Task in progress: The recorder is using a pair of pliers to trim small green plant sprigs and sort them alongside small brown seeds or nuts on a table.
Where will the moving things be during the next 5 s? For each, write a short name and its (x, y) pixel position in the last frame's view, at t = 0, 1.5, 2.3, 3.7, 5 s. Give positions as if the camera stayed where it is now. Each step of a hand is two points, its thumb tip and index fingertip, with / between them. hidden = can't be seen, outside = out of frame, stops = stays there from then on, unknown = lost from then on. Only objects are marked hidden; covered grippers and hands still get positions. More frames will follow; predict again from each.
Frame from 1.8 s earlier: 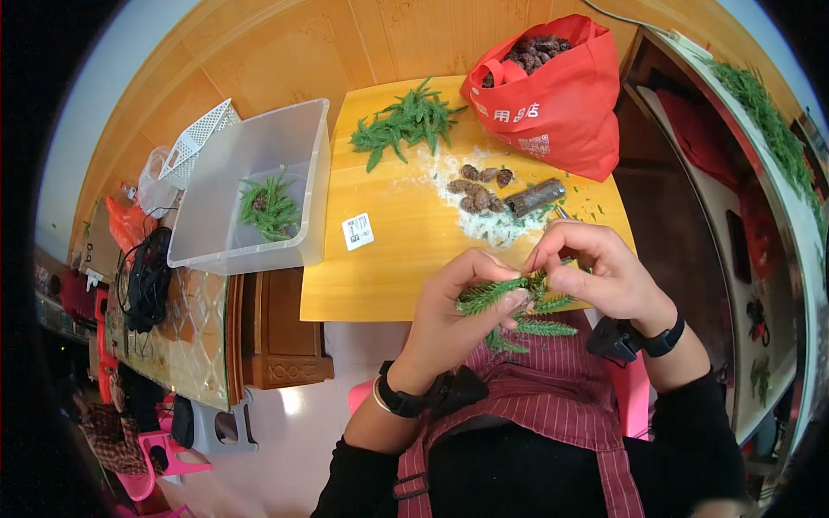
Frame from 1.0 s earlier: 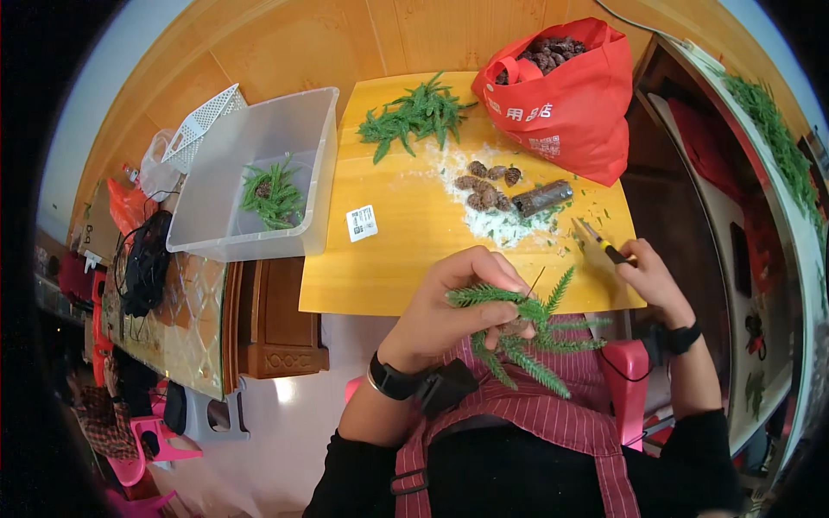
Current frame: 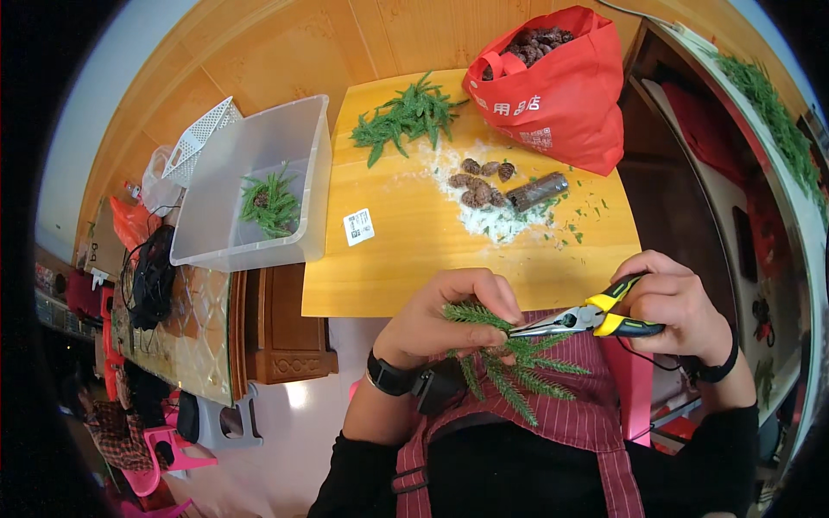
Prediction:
yellow and black needle-nose pliers: (596, 316) (597, 304) (588, 309) (589, 281) (592, 294)
green sprig wreath with pine cone: (508, 352) (512, 327) (504, 354) (498, 282) (509, 343)
left hand: (495, 339)/(502, 321) (508, 325)/(501, 300) (496, 326)/(495, 309) (495, 282)/(495, 271) (501, 319)/(496, 297)
right hand: (626, 329)/(641, 321) (625, 323)/(635, 314) (615, 330)/(625, 322) (615, 314)/(631, 310) (615, 321)/(635, 311)

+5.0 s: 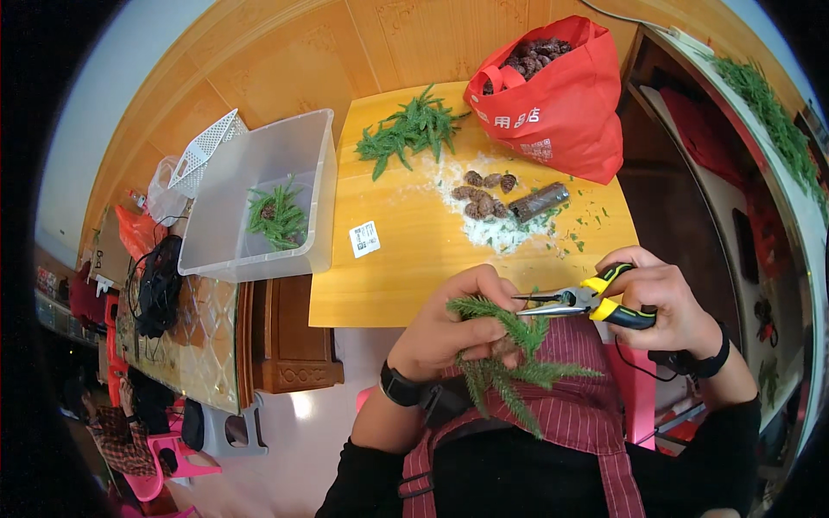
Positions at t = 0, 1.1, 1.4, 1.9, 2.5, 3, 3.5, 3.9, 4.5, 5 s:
yellow and black needle-nose pliers: (588, 299) (589, 281) (592, 295) (589, 297) (588, 286) (590, 277) (590, 279) (592, 282) (602, 273) (591, 278)
green sprig wreath with pine cone: (512, 350) (507, 304) (511, 353) (512, 346) (511, 348) (509, 308) (514, 323) (514, 326) (504, 281) (501, 289)
left hand: (504, 326)/(498, 306) (499, 288)/(500, 279) (502, 321)/(498, 304) (502, 321)/(498, 303) (501, 315)/(497, 293) (504, 293)/(495, 271) (504, 303)/(505, 285) (507, 307)/(507, 288) (506, 287)/(497, 262) (501, 290)/(503, 269)
right hand: (616, 326)/(634, 317) (616, 313)/(637, 309) (617, 321)/(637, 310) (613, 324)/(635, 317) (613, 320)/(637, 307) (618, 310)/(638, 307) stops

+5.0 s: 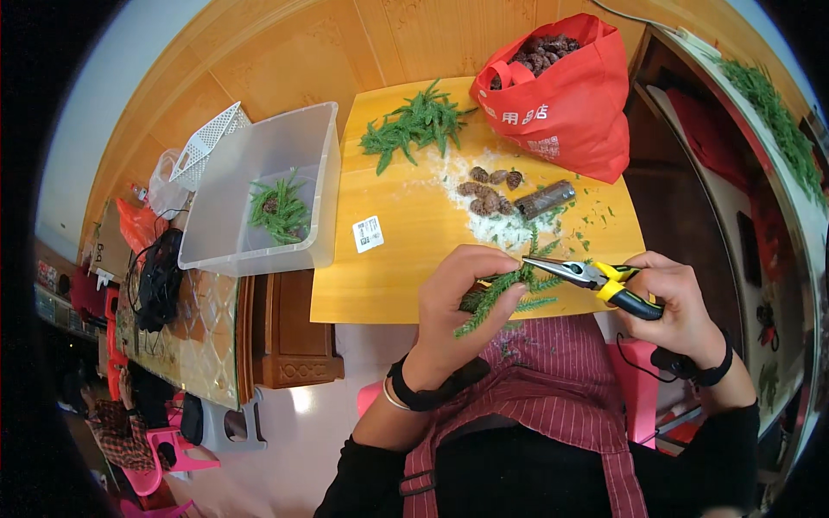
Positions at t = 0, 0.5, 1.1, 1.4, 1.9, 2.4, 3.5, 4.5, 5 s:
yellow and black needle-nose pliers: (597, 278) (598, 276) (594, 281) (599, 289) (619, 324) (627, 344) (607, 290) (604, 294) (610, 300)
green sprig wreath with pine cone: (508, 287) (505, 287) (504, 288) (507, 301) (513, 328) (527, 351) (490, 326) (504, 329) (506, 326)
left hand: (507, 289)/(510, 268) (507, 288)/(509, 273) (505, 287)/(508, 274) (506, 295)/(508, 280) (521, 328)/(527, 312) (530, 346)/(544, 334) (499, 320)/(500, 300) (509, 326)/(513, 306) (512, 318)/(517, 301)
right hand: (623, 312)/(641, 308) (618, 310)/(637, 305) (621, 309)/(633, 303) (630, 315)/(650, 309) (656, 346)/(666, 335) (665, 361)/(662, 358) (633, 305)/(649, 296) (629, 309)/(639, 299) (633, 326)/(658, 312)

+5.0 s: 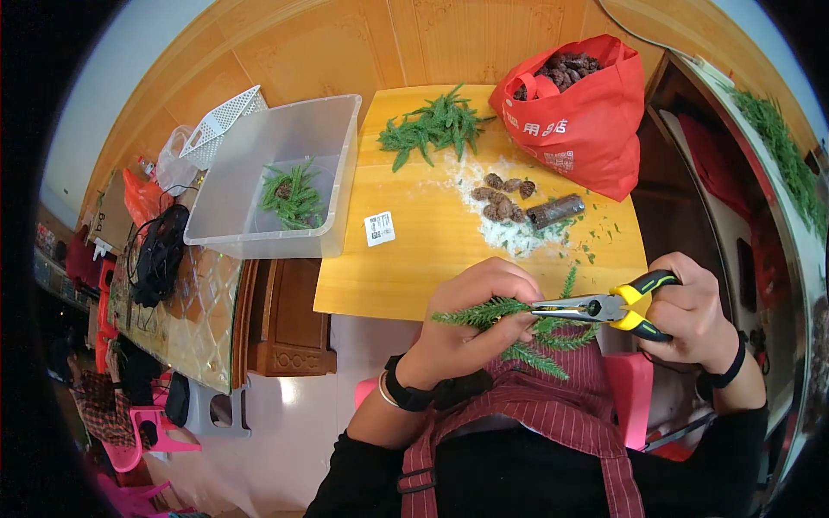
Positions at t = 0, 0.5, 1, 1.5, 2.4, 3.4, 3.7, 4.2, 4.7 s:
green sprig wreath with pine cone: (521, 324) (524, 330) (524, 330) (523, 323) (523, 317) (522, 324) (521, 324) (519, 324) (520, 301)
right hand: (636, 334)/(660, 321) (639, 327)/(645, 311) (642, 320)/(654, 308) (638, 323)/(650, 311) (640, 318)/(654, 307) (638, 315)/(644, 302) (637, 314)/(645, 306) (643, 320)/(660, 313) (630, 317)/(641, 305)

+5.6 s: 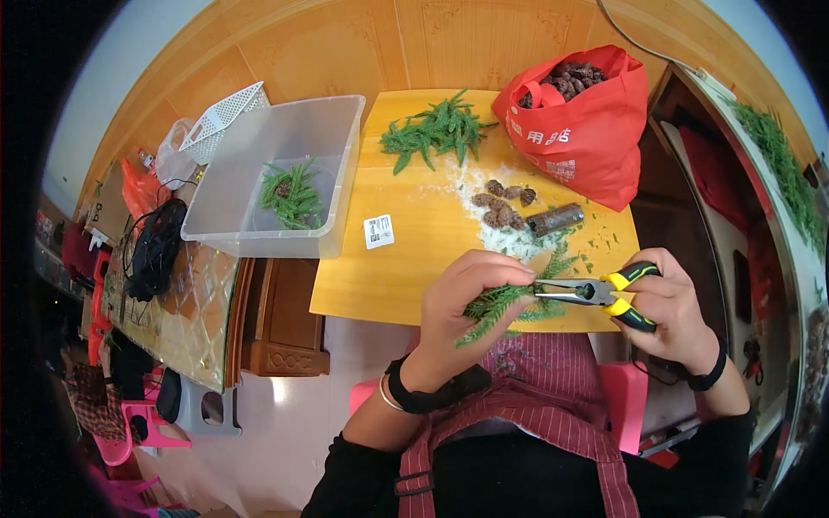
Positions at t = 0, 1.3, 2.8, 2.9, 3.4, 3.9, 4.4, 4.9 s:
yellow and black needle-nose pliers: (605, 293) (633, 245) (600, 259) stops
green sprig wreath with pine cone: (516, 298) (509, 280) (303, 212) stops
pile of green sprigs: (434, 131) (434, 131) (434, 131) (434, 131) (432, 135) (438, 148) (428, 161) (428, 161)
left hand: (521, 298)/(522, 283) (485, 258)/(498, 234) (398, 75)/(379, 54) (477, 94)/(458, 76) (456, 146)/(432, 110) (446, 151)/(413, 126) (404, 223)/(417, 236) (441, 245)/(452, 234)
right hand: (619, 315)/(630, 308) (642, 268)/(650, 276) (540, 286)/(540, 281) (536, 293)/(535, 287) (530, 311)/(535, 306) (526, 313)/(530, 307) (515, 233)/(515, 227) (445, 174)/(443, 165)

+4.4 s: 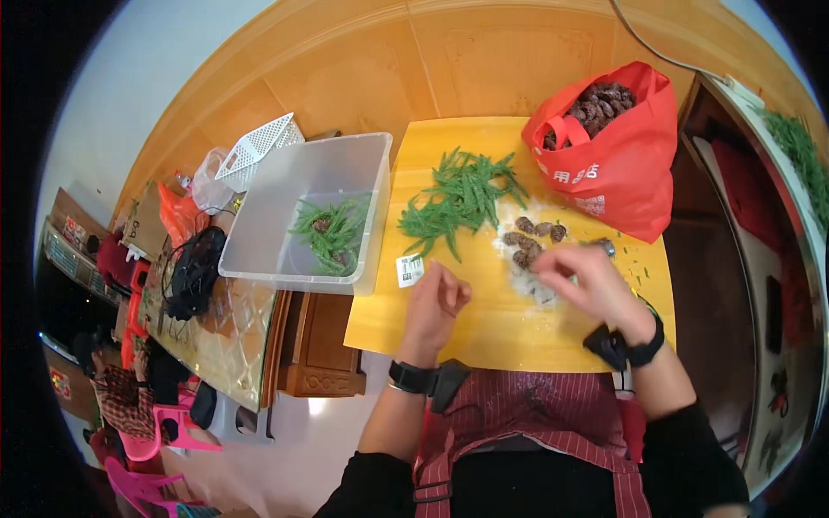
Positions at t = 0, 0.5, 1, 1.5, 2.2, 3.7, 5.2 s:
green sprig wreath: hidden (478, 196) (495, 265) (514, 310) (506, 327) (506, 322) (511, 322)
left hand: (436, 265)/(449, 277) (472, 287)/(484, 275) (471, 287)/(472, 259) (512, 319)/(513, 296) (508, 315)/(508, 297) (509, 321)/(505, 308) (509, 338)/(511, 330)
right hand: (544, 277)/(545, 271) (479, 209)/(477, 199) (521, 266)/(508, 273) (540, 316)/(534, 296) (524, 346)/(531, 317) (531, 338)/(535, 317) (530, 331)/(530, 316)

